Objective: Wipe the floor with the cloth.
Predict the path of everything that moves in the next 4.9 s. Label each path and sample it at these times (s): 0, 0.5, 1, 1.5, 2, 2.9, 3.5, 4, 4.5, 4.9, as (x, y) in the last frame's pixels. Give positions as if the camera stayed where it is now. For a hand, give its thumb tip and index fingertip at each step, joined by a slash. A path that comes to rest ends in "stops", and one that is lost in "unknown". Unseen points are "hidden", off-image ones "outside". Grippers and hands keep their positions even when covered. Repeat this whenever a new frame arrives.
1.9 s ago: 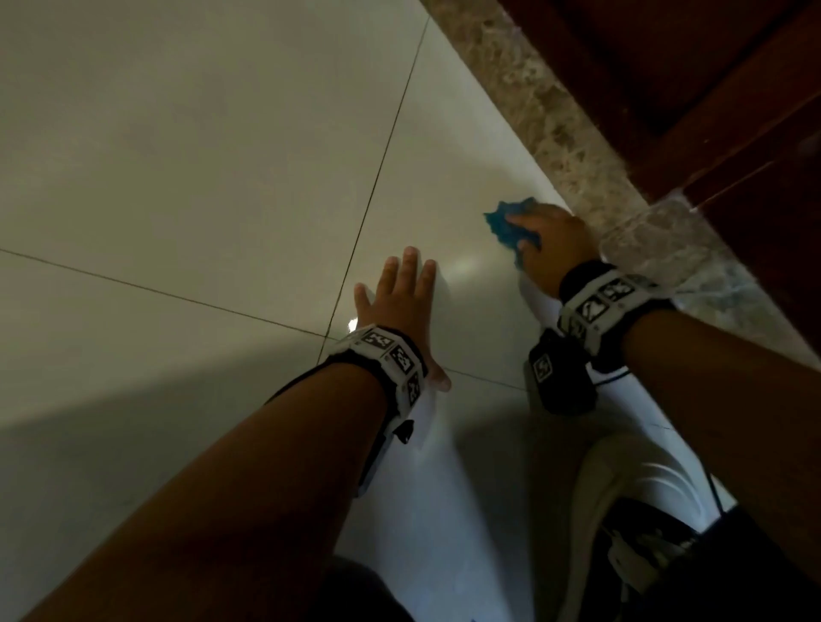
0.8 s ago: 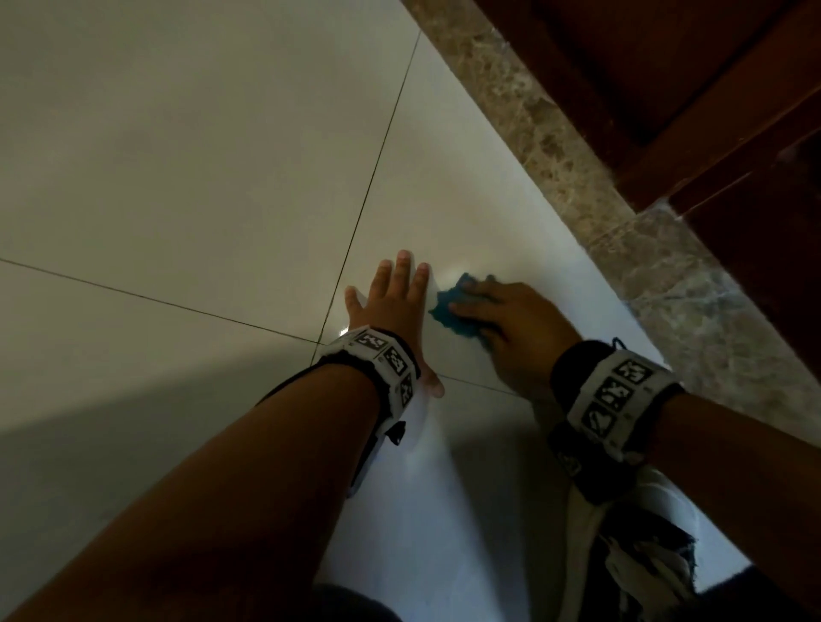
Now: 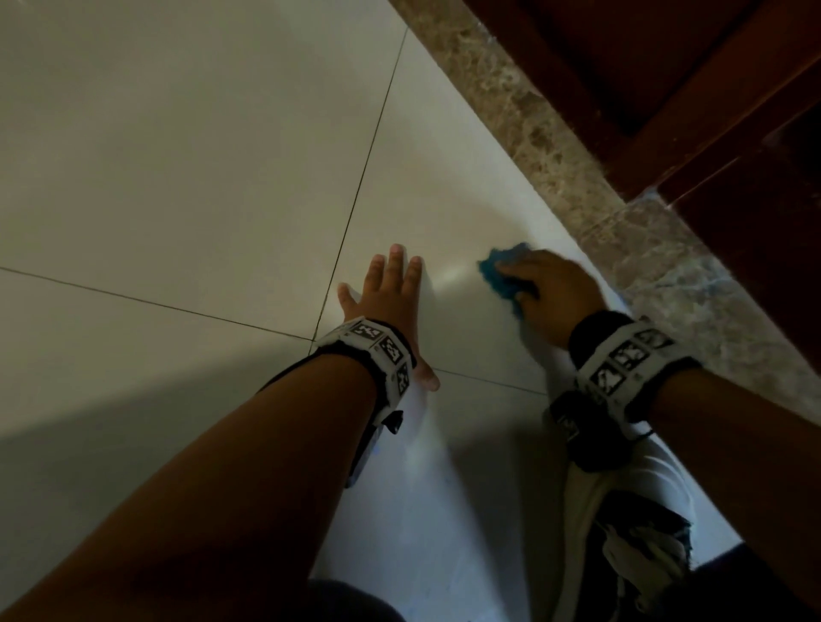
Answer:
blue cleaning cloth: (505, 273) (505, 280) (551, 260) (536, 257) (536, 259) (483, 308) (451, 332) (491, 290) (494, 273) (438, 278)
left hand: (431, 388)/(413, 256) (431, 388)/(413, 256) (431, 388)/(415, 256) (430, 388)/(414, 255) (429, 388)/(414, 255) (431, 388)/(414, 255) (435, 389)/(413, 286) (480, 295)/(465, 234) (471, 270)/(469, 219) (430, 288)/(410, 260)
right hand: (515, 295)/(500, 264) (511, 301)/(495, 277) (553, 281)/(542, 253) (541, 277)/(529, 251) (545, 279)/(534, 249) (511, 325)/(485, 299) (467, 355)/(445, 321) (476, 257)/(465, 256) (454, 255)/(462, 236) (421, 280)/(432, 236)

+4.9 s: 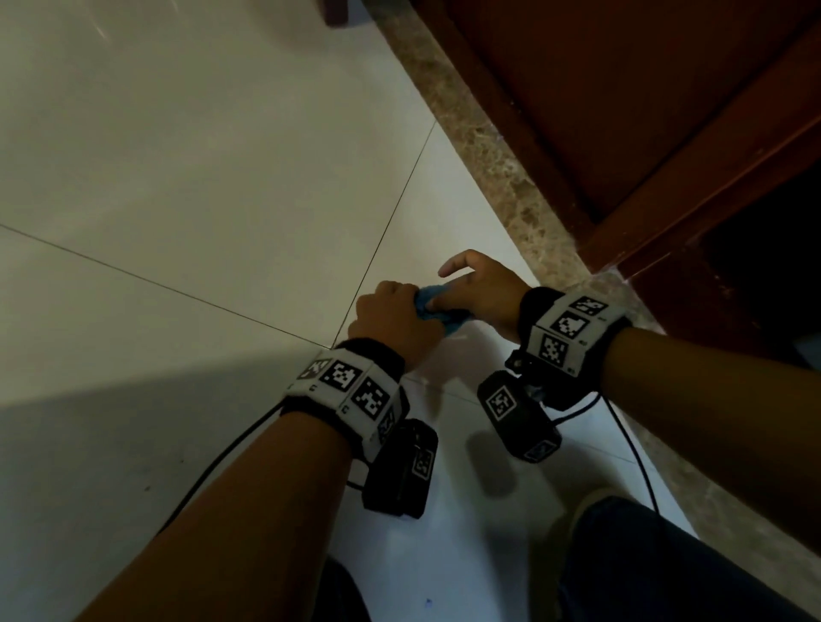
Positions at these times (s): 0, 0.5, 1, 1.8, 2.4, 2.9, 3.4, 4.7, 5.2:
blue cleaning cloth: (437, 309) (447, 327) (444, 314) (446, 317) (427, 324) (446, 314) (445, 277) (431, 286) (411, 287)
left hand: (431, 316)/(418, 294) (433, 318)/(425, 295) (427, 302)/(428, 291) (406, 292)/(411, 305) (396, 285)/(408, 290) (420, 301)/(396, 271) (394, 293)/(377, 271) (409, 295)/(379, 241) (376, 282)/(377, 282)
right hand: (425, 309)/(437, 279) (449, 322)/(439, 282) (461, 321)/(431, 278) (458, 274)/(455, 273) (441, 305)/(436, 293) (467, 267)/(439, 267) (487, 257)/(473, 240) (446, 281)/(421, 239) (446, 275)/(428, 259)

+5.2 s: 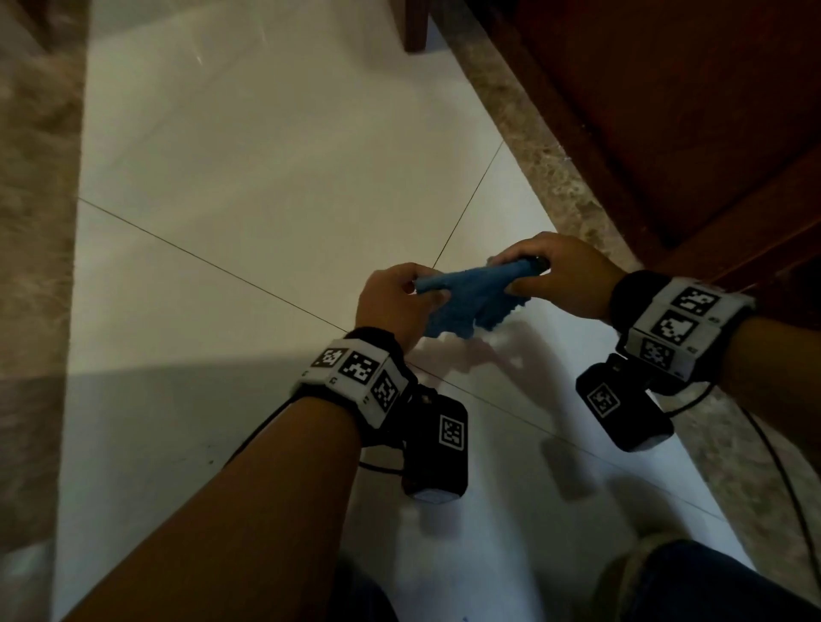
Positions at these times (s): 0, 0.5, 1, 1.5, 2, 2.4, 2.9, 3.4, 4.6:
blue cleaning cloth: (476, 296) (478, 299) (470, 295) (447, 310) (384, 408) (374, 359) (355, 352) (272, 395) (129, 465)
left hand: (442, 288)/(444, 288) (451, 277)/(453, 270) (452, 289)/(445, 256) (385, 345)/(379, 296) (336, 467)/(321, 368) (336, 468)/(323, 366) (329, 470)/(305, 374) (245, 503)/(180, 413) (178, 547)/(70, 486)
right hand: (511, 287)/(494, 270) (492, 281)/(483, 271) (489, 299)/(478, 250) (463, 328)/(455, 311) (392, 419)/(384, 388) (372, 373)/(372, 345) (353, 365)/(343, 327) (266, 407)/(247, 395) (122, 479)/(132, 470)

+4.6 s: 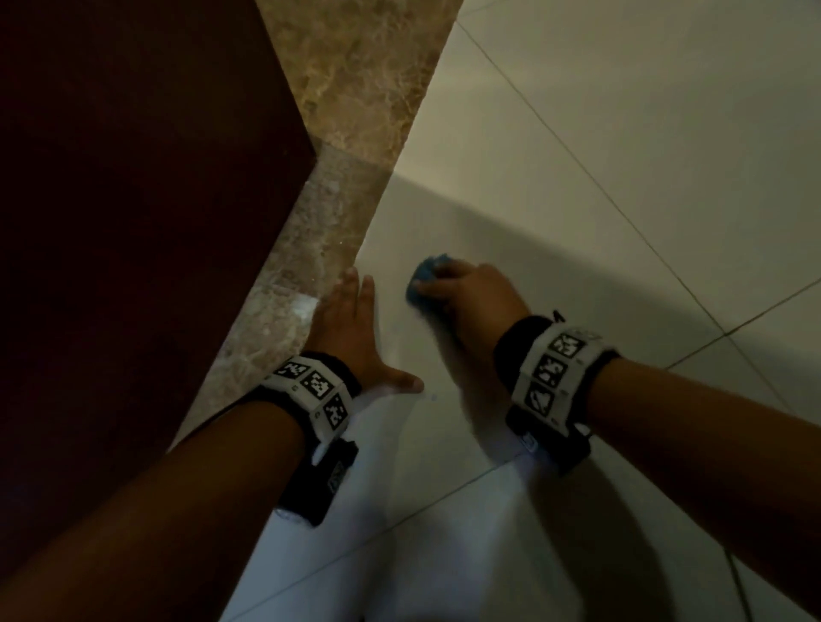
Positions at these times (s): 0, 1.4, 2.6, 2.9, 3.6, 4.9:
blue cleaning cloth: (427, 283) (383, 331) (454, 266) (417, 336) (433, 381) (356, 431)
left hand: (424, 385)/(361, 270) (398, 433)/(352, 308) (398, 439)/(354, 309) (396, 438)/(354, 307) (403, 488)/(366, 347) (347, 527)/(321, 380)
right hand: (420, 292)/(422, 290) (387, 360)/(370, 333) (462, 283)/(445, 257) (439, 330)/(412, 309) (445, 391)/(412, 366) (388, 434)/(344, 422)

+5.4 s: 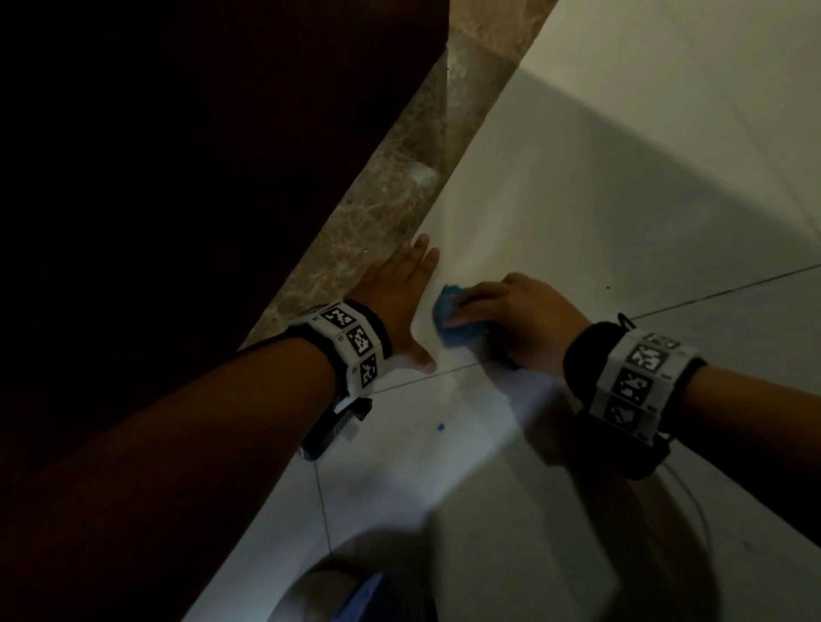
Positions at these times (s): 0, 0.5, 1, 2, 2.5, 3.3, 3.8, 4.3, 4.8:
blue cleaning cloth: (458, 317) (463, 340) (453, 326) (449, 431) (445, 442) (404, 488) (461, 501) (584, 221) (566, 326)
left hand: (433, 369)/(430, 247) (421, 387)/(428, 255) (422, 384)/(428, 255) (419, 381)/(430, 258) (412, 382)/(444, 261) (413, 380)/(439, 266) (439, 376)/(470, 265) (485, 388)/(491, 260) (484, 389)/(491, 259)
right hand: (479, 331)/(451, 326) (486, 362)/(461, 356) (472, 340)/(443, 337) (468, 475)/(440, 441) (463, 506)/(433, 460) (445, 523)/(399, 501) (477, 498)/(451, 486) (600, 239)/(571, 202) (602, 317)/(564, 315)

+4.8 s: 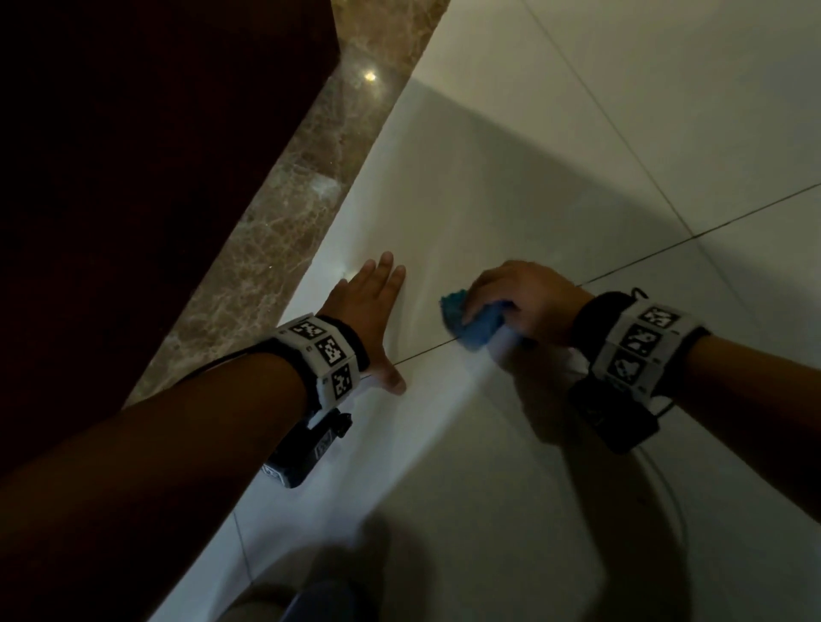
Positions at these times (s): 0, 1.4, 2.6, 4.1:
blue cleaning cloth: (471, 319) (448, 300) (580, 241) (640, 255)
left hand: (402, 389)/(398, 262) (427, 383)/(427, 257) (460, 385)/(472, 256) (461, 382)/(486, 257)
right hand: (500, 307)/(468, 309) (462, 307)/(446, 281) (588, 259)/(569, 236) (634, 251)/(638, 238)

